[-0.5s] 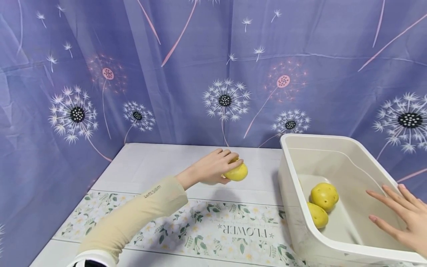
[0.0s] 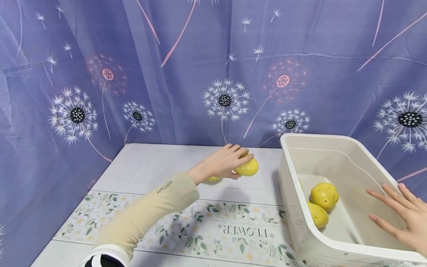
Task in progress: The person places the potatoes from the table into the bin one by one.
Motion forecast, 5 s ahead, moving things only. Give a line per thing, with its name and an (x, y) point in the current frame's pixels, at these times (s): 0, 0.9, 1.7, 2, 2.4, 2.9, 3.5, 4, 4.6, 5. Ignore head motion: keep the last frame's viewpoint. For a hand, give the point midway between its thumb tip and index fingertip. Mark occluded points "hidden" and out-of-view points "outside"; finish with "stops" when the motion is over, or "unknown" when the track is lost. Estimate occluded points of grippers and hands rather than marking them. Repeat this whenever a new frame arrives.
yellow potato: (246, 165) (264, 151) (284, 143) (290, 144) (295, 144) (300, 144) (307, 146) (312, 148) (320, 176) (320, 176)
left hand: (249, 166) (266, 153) (286, 145) (291, 145) (297, 145) (301, 146) (310, 147) (314, 149) (313, 145) (309, 146)

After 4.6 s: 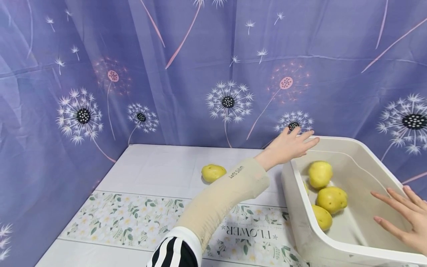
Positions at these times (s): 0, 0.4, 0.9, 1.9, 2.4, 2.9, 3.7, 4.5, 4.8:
left hand: (316, 146) (312, 147) (305, 151) (277, 158) (258, 160) (244, 159) (229, 159) (224, 164) (225, 168)

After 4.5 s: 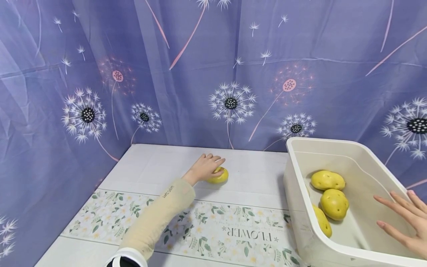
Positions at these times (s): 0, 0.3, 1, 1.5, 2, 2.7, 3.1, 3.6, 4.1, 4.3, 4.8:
yellow potato: (217, 175) (218, 176) (218, 176) (218, 176) (218, 176) (219, 175) (218, 175) (220, 175) (224, 175) (227, 176) (230, 177)
left hand: (226, 165) (227, 169) (226, 174) (225, 176) (225, 176) (224, 176) (223, 176) (225, 176) (229, 177) (231, 177) (234, 178)

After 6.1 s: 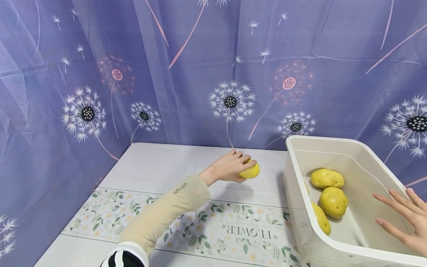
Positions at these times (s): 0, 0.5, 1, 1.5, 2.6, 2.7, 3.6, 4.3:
yellow potato: (249, 169) (253, 168) (257, 165) (261, 162) (279, 150) (281, 150) (296, 146) (311, 149)
left hand: (253, 172) (256, 170) (262, 169) (265, 165) (283, 152) (285, 152) (300, 149) (315, 152)

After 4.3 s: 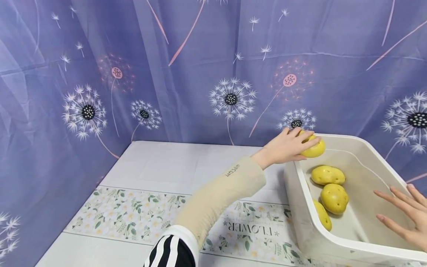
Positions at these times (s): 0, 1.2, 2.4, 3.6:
yellow potato: (312, 146) (327, 156) (316, 181) (316, 181)
left hand: (316, 150) (332, 158) (313, 153) (280, 170)

